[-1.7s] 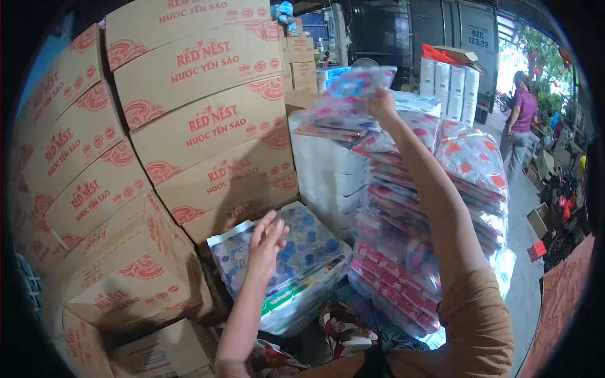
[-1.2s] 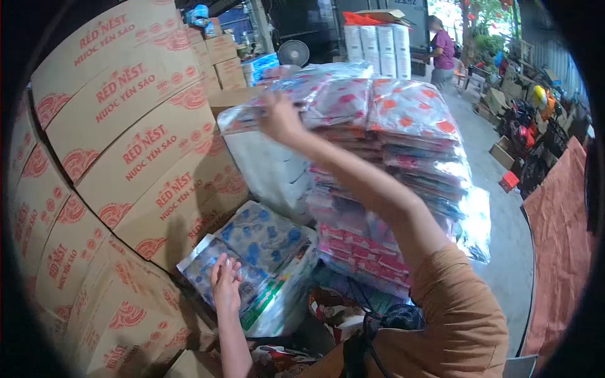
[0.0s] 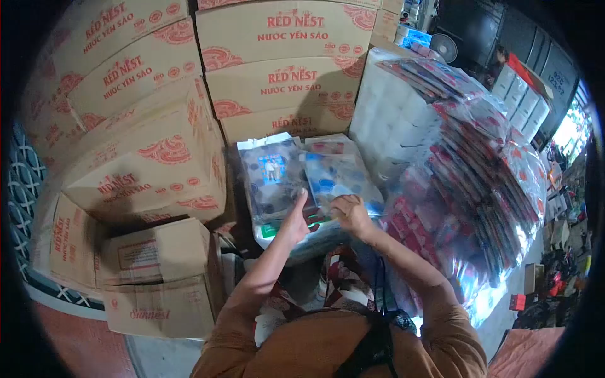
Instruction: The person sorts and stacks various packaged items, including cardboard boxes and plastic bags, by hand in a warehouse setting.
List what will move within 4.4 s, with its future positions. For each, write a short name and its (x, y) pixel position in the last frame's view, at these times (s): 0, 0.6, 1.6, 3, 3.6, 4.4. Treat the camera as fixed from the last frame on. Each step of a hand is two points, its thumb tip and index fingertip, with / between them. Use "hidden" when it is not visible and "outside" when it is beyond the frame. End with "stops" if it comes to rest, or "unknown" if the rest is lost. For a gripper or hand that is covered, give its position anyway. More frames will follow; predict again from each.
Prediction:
light blue dotted plastic packet: (340, 182) (344, 177) (329, 182) (448, 73) stops
left hand: (303, 193)/(315, 203) (311, 189)/(300, 185) (306, 206)/(309, 181) outside outside outside
right hand: (336, 212)/(332, 206) (337, 208)/(341, 207) (362, 198)/(361, 184) (374, 173)/(378, 159) (336, 230)/(331, 202) (345, 218)/(339, 204)

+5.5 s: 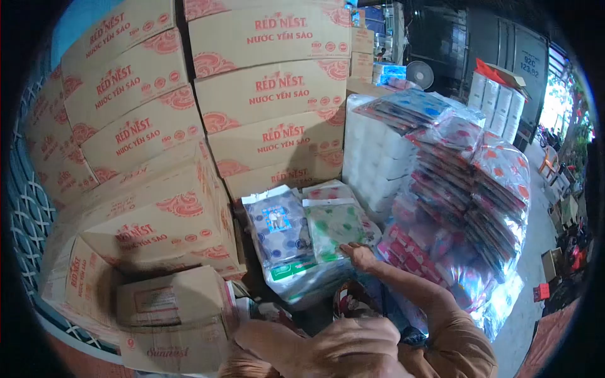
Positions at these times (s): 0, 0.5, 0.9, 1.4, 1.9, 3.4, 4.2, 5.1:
green-dotted plastic packet: (335, 228) (330, 211) (372, 83) (430, 58) (424, 102) stops
navy-dotted plastic packet: (279, 225) (279, 225) (279, 225) (279, 225) (279, 225) (284, 235) (331, 214) (500, 154)
left hand: outside (345, 364)/(369, 355) (382, 175)/(358, 144) (384, 212)/(373, 189) (323, 225)/(313, 207) (264, 261)/(275, 264) (305, 267)/(303, 248) (341, 266)/(341, 258)
right hand: (350, 256)/(342, 246) (360, 225)/(352, 214) (418, 104)/(412, 99) (435, 83)/(429, 70) (394, 123)/(397, 99) (315, 254)/(315, 251) (367, 241)/(370, 219) (522, 161)/(523, 158)

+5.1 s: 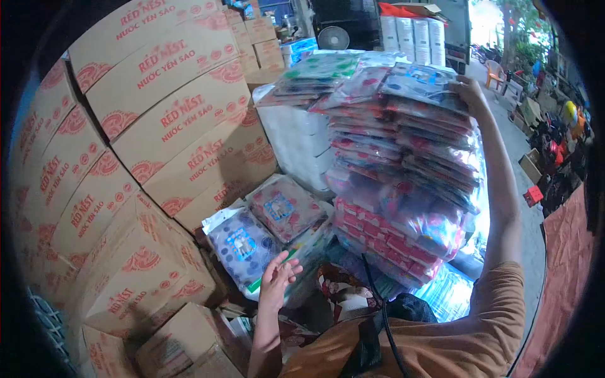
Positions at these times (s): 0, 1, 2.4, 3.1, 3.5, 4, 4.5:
navy-dotted plastic packet: (423, 85) (366, 90) (366, 90) hidden hidden hidden hidden
navy-dotted plastic packet: (242, 246) (236, 248) (325, 73) (424, 78) stops
left hand: (285, 264)/(286, 255) (254, 304)/(256, 297) (261, 213)/(258, 185) (287, 236)/(280, 223) (265, 269)/(242, 244) (254, 273)/(248, 252) (252, 265)/(249, 253)
right hand: (450, 83)/(450, 80) (270, 262)/(260, 256) (403, 109)/(400, 76) (447, 66)/(452, 58) (303, 218)/(295, 200) (296, 228)/(287, 219) (291, 219)/(288, 216)

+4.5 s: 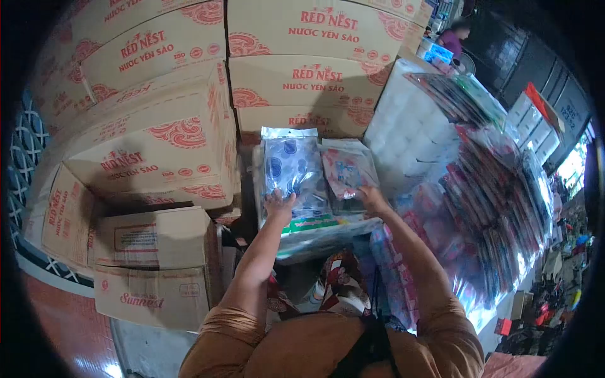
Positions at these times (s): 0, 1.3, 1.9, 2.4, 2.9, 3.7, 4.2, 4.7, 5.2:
red-dotted plastic packet: (350, 175) (550, 174) (540, 179) stops
green-dotted plastic packet: hidden (360, 188) (360, 188) (360, 188) (353, 173) (364, 168) (475, 84) (515, 64) (486, 103)
left hand: (288, 209)/(293, 196) (522, 196)/(540, 157) (476, 203)/(489, 178) (338, 219)/(338, 194) (341, 224)/(338, 198) (352, 175)/(356, 166) (477, 83)/(505, 71) (493, 129)/(513, 96) (428, 147)/(441, 116)
right hand: (360, 197)/(359, 192) (548, 180)/(546, 172) (498, 173)/(500, 152) (358, 207)/(357, 187) (359, 210)/(355, 200) (375, 186)/(377, 178) (492, 122)/(498, 93) (517, 94)/(520, 75) (480, 104)/(490, 92)

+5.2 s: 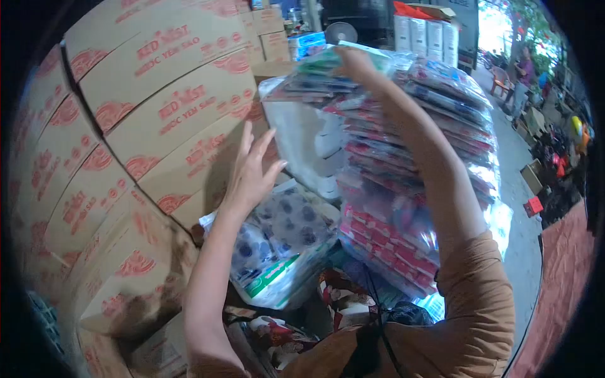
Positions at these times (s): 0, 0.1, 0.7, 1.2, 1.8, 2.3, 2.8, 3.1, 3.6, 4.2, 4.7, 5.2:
navy-dotted plastic packet: (293, 217) (293, 217) (293, 217) (281, 219) (258, 191) (304, 9) (359, 59) (369, 57) stops
navy-dotted plastic packet: (246, 248) (246, 248) (246, 248) (246, 248) (246, 248) (246, 248) (246, 248) (246, 248) (246, 248) (230, 243) (225, 199) (302, 24)
left hand: (282, 164)/(272, 131) (291, 175)/(283, 142) (266, 266)/(248, 237) (263, 273)/(251, 249) (226, 188)/(236, 194) (266, 13)/(238, 13) (319, 84)/(288, 65) (294, 140)/(280, 107) (257, 281)/(246, 267) (235, 260)/(233, 260) (214, 205)/(220, 193) (285, 54)/(296, 56)
right hand: (329, 72)/(332, 52) (320, 77)/(321, 61) (307, 243)/(300, 231) (304, 247)/(299, 241) (289, 175)/(278, 168) (344, 29)/(322, 10) (356, 63)/(354, 60) (303, 121)/(294, 107) (270, 263)/(255, 256) (271, 254)/(263, 250) (271, 212)/(249, 197) (338, 43)/(322, 17)

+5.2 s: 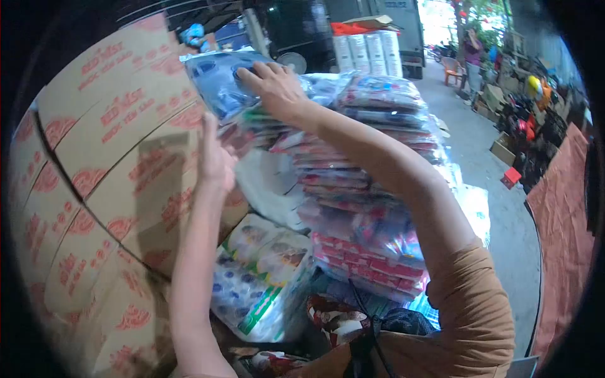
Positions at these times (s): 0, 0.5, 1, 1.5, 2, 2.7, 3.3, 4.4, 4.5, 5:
navy-dotted plastic packet: (227, 82) (315, 85) (305, 90) (305, 90) (305, 90) (305, 90) (305, 90) hidden hidden hidden
navy-dotted plastic packet: (234, 289) (234, 289) (234, 289) (234, 289) (219, 280) (222, 273) (277, 35) (282, 103) stops
left hand: (212, 117)/(226, 114) (285, 99)/(270, 96) (268, 195)/(248, 176) (251, 303)/(233, 287) (252, 307)/(235, 291) (200, 258)/(205, 257) (259, 46)/(269, 27) (239, 283)/(227, 268) (242, 302)/(228, 287) (238, 310)/(235, 307)
right hand: (260, 92)/(241, 72) (293, 91)/(295, 85) (253, 174)/(249, 158) (260, 291)/(247, 284) (254, 294)/(252, 291) (232, 256)/(231, 252) (296, 44)/(290, 30) (255, 278)/(244, 268) (257, 293)/(245, 283) (256, 305)/(236, 290)

